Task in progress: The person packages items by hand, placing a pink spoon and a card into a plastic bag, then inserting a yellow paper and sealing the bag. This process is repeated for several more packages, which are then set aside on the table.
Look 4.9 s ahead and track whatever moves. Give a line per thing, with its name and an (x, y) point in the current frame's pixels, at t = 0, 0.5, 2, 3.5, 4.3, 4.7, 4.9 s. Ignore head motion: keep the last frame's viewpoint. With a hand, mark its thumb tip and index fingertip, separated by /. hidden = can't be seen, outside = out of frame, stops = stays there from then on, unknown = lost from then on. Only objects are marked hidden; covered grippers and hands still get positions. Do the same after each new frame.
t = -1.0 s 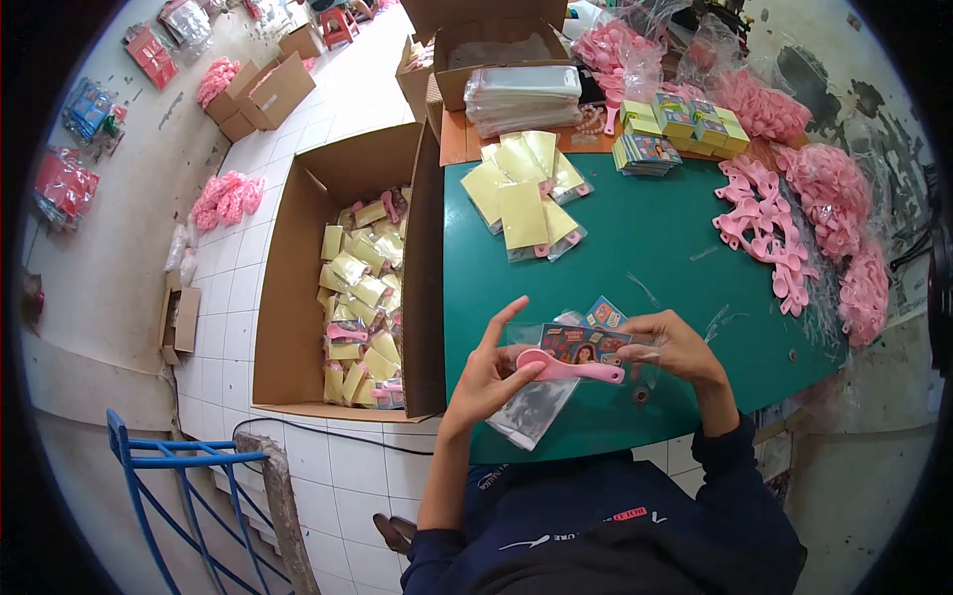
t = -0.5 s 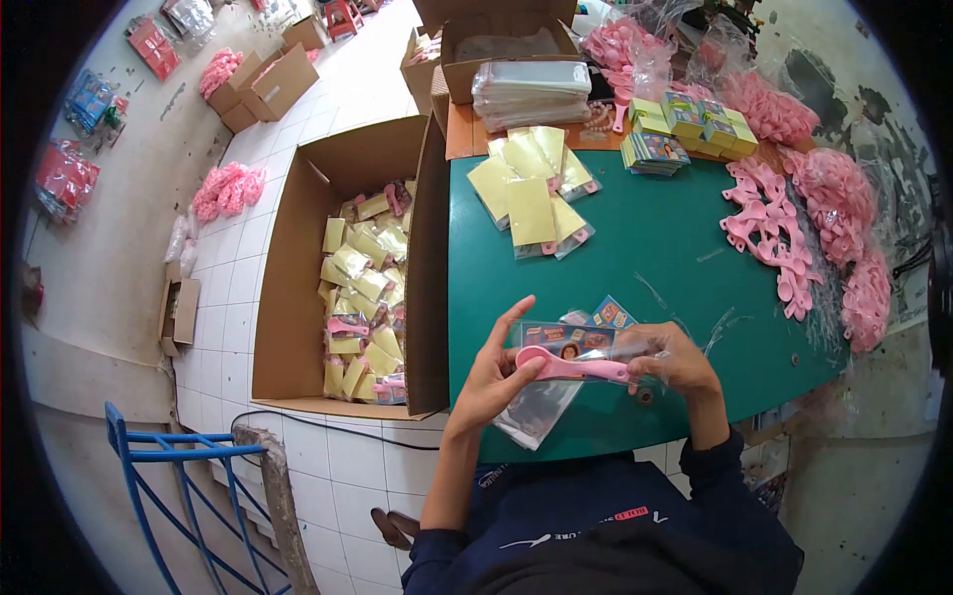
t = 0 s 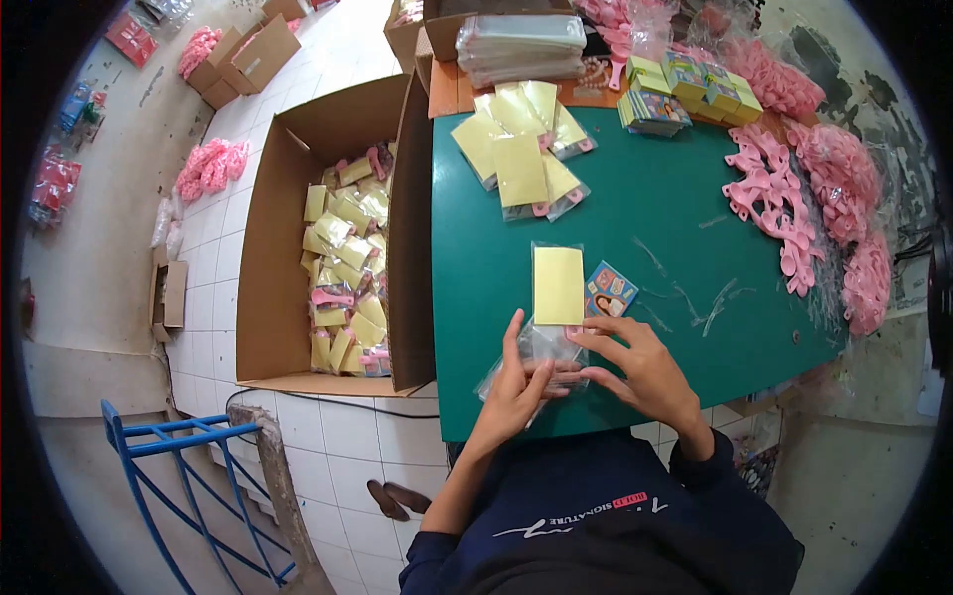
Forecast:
clear packet with pink spoon and card: (558, 302) (552, 309) (551, 323) (507, 177) stops
pink plastic spoon: hidden hidden hidden hidden (654, 239) (625, 302) (625, 317)
clear plastic bag: hidden hidden hidden (544, 354) (548, 344) (554, 346) (562, 347)
left hand: (546, 357)/(520, 314) (538, 378)/(522, 332) (547, 380)/(538, 368) (527, 239)/(511, 209) (547, 305)/(537, 298) (572, 315)/(564, 295) (593, 315)/(584, 282)
right hand: (588, 374)/(582, 341) (552, 399)/(555, 380) (593, 365)/(593, 356) (682, 239)/(674, 213) (683, 259)/(667, 222) (653, 299)/(643, 285) (648, 314)/(638, 302)

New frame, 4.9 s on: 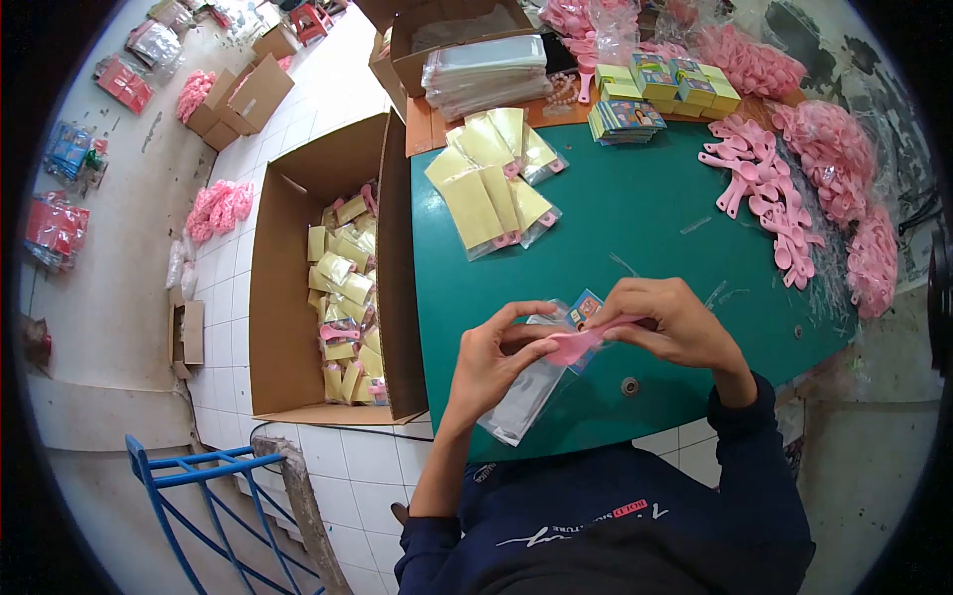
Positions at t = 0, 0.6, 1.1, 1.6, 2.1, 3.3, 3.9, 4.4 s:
pink plastic spoon: (584, 342) (575, 366) (521, 390) (503, 388) (552, 392) hidden hidden hidden
picture card with yellow back: (585, 315) (585, 315) (585, 315) (571, 311) (570, 364) (534, 320) (524, 314) (523, 315)
clear plastic bag: (527, 375) (575, 376) (513, 391) (513, 362) (560, 373) (547, 335) (539, 328) (540, 328)
left hand: (557, 341)/(549, 309) (568, 356)/(576, 352) (478, 375)/(513, 353) (488, 332)/(515, 333) (560, 353)/(563, 323) (515, 375)/(507, 337) (541, 400)/(529, 350) (526, 393)/(520, 354)
right hand: (607, 338)/(596, 327) (596, 364)/(582, 322) (666, 275)/(663, 239) (600, 302)/(598, 280) (586, 353)/(584, 325) (575, 391)/(559, 356) (559, 352)/(544, 333) (549, 410)/(548, 392)

